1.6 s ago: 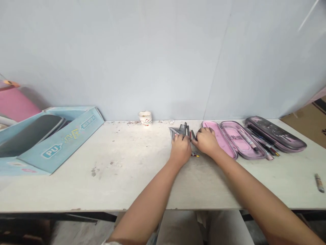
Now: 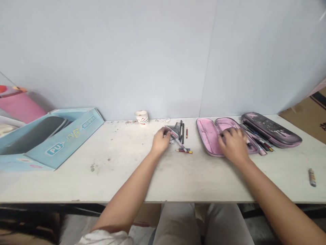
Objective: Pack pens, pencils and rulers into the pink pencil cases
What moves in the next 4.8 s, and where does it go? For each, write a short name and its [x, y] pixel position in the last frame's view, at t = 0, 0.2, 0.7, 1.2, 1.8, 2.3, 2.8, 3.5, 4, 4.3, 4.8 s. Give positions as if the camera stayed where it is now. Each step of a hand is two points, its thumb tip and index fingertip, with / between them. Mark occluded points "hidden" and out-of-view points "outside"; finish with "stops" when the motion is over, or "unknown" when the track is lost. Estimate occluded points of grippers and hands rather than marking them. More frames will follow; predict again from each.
pink and silver mechanical pencil: [176, 140] [176, 142] [172, 134] [178, 135] [166, 137] [176, 132] [182, 132] [184, 140] [184, 145] stops
thin dark pencil lead tube: [184, 149] [184, 149] [184, 149] [184, 149] [184, 149] [184, 149] [184, 149] [184, 149] [184, 149] [186, 133] [183, 136]
left hand: [169, 132]/[171, 132] [172, 137]/[174, 137] [173, 135]/[176, 138] unknown
right hand: [220, 136]/[221, 137] [186, 140]/[189, 139] [177, 142]/[180, 141] [184, 133]/[181, 129] [176, 143]/[176, 151] [188, 132]/[187, 131] [190, 132]/[188, 130] [191, 139]/[191, 136] [188, 149]/[189, 148] [188, 137]/[187, 134] [190, 136]/[187, 136]

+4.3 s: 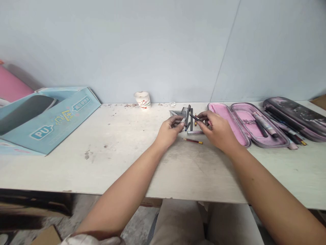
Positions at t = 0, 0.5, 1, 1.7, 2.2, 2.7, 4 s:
pink and silver mechanical pencil: [196, 133] [196, 133] [196, 133] [197, 134] [202, 114] [194, 126] [195, 124]
thin dark pencil lead tube: [197, 118] [193, 122] [193, 123] [183, 114] [186, 116] stops
left hand: [186, 125]/[185, 120] [187, 127]/[189, 124] [192, 131]/[196, 125] [184, 124]/[184, 119] [180, 125]/[183, 119] [184, 130]/[188, 120] [185, 129]/[189, 120]
right hand: [199, 124]/[197, 119] [201, 122]/[197, 122] [198, 123]/[197, 115] [201, 132]/[202, 130] [212, 114]/[207, 113] [201, 119]/[202, 126] [203, 119]/[201, 120]

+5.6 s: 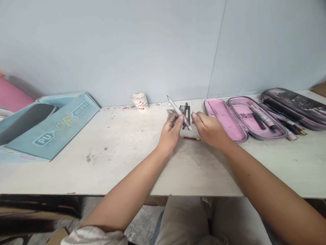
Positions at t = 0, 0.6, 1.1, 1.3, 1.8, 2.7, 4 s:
pink and silver mechanical pencil: [179, 112] [196, 125] [202, 124] [201, 111] [266, 100] [252, 122] [252, 122]
left hand: [182, 116]/[188, 118] [194, 133]/[190, 134] [200, 130]/[203, 140] [206, 120]/[206, 124] [261, 122]/[254, 115] [184, 127]/[179, 125] [222, 125]/[223, 123]
right hand: [193, 117]/[197, 124] [216, 100]/[220, 99] [206, 106]/[198, 112] [201, 103]/[196, 112] [263, 100]/[261, 104] [206, 114]/[202, 113] [261, 120]/[260, 118]

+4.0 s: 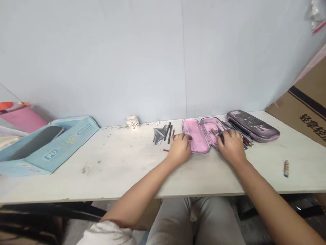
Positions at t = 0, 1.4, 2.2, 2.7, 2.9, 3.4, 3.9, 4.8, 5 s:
red pencil with yellow end: [168, 150] [181, 132] [174, 137] [170, 141] [169, 142] [167, 141] [170, 142] [170, 142] [167, 140]
small white pencil sharpener: [157, 123] [157, 121] [167, 136] [165, 141] stops
left hand: [189, 142]/[192, 140] [159, 122]/[157, 121] [169, 140]/[169, 134] [167, 144]/[168, 141] [167, 144]/[168, 141] [164, 141]/[166, 139] [165, 140]/[166, 140] [167, 141]/[168, 140] [164, 138]/[165, 138]
right hand: [219, 137]/[220, 136] [182, 133]/[184, 134] [179, 139]/[176, 138] [170, 142]/[174, 150] [169, 139]/[173, 148] [168, 141]/[172, 147] [174, 145]/[176, 147] [170, 142]/[172, 148] [171, 143]/[171, 144]

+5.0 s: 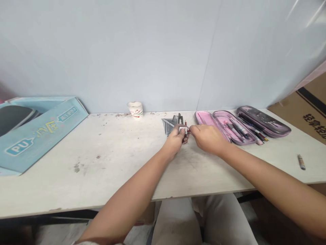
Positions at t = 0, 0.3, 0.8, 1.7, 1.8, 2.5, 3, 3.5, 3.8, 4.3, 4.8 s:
red pencil with yellow end: [189, 130] [191, 127] [199, 122] [189, 125] [190, 125] [198, 122] [233, 125] [232, 125] hidden hidden hidden
small white pencil sharpener: [183, 129] [183, 126] [177, 125] [177, 123] [177, 123] [188, 124] [240, 122] [239, 122] [165, 119] [82, 130] [86, 100]
small white paper cup: [135, 109] [135, 109] [135, 109] [135, 109] [135, 109] [135, 109] [135, 109] [135, 109] [135, 109] [134, 114] [129, 126]
left hand: [186, 127]/[187, 127] [187, 127]/[186, 126] [179, 123]/[181, 123] [180, 121]/[180, 122] [179, 121]/[180, 122] [185, 124]/[184, 124] [234, 126]/[227, 127] [232, 126]/[226, 127] [169, 124]/[168, 124] [96, 133]/[100, 134] [103, 109]/[104, 107]
right hand: [194, 133]/[192, 134] [189, 129]/[191, 132] [198, 126]/[197, 127] [188, 128]/[189, 118] [189, 128]/[188, 117] [199, 124]/[196, 120] [239, 124]/[240, 125] [240, 127]/[240, 126] [228, 121]/[230, 118] [139, 114]/[138, 108] [130, 124]/[131, 124]

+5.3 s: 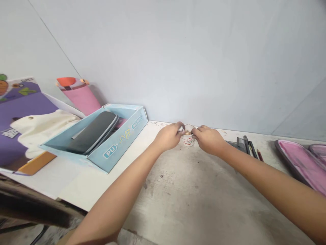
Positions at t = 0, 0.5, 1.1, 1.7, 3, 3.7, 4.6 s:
small white pencil sharpener: [181, 131] [198, 129] [313, 135] outside outside stops
small white paper cup: [188, 136] [198, 124] [197, 119] stops
short red pencil stub: [260, 155] hidden hidden hidden [293, 152] outside hidden
left hand: [184, 133]/[185, 131] [202, 134]/[203, 125] [310, 140]/[306, 131] [325, 137]/[321, 135] outside/[313, 163] outside [256, 158]/[254, 152]
right hand: [194, 136]/[193, 135] [212, 127]/[206, 121] [315, 142]/[305, 133] outside [321, 167]/[313, 156] outside [259, 159]/[260, 157]

